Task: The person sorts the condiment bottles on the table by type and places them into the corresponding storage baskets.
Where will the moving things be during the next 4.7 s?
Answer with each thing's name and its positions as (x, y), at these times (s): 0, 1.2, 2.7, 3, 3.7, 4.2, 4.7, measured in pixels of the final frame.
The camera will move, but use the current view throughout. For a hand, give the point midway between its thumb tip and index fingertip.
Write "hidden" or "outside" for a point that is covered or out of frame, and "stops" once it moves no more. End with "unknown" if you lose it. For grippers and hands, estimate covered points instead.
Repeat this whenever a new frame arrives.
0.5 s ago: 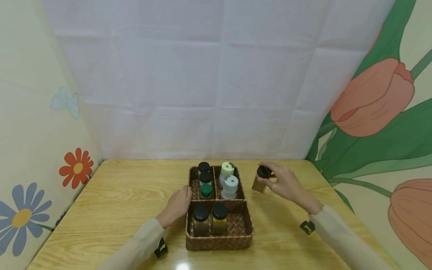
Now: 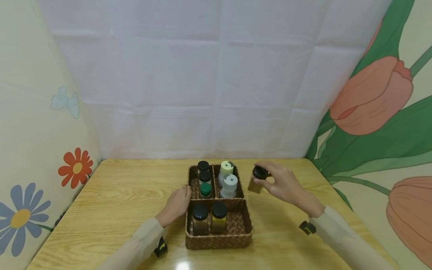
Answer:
brown spice jar with black lid: (258, 179) (247, 191) (238, 213) (238, 217) stops
right hand: (264, 173) (252, 184) (242, 208) (241, 210) (240, 213) stops

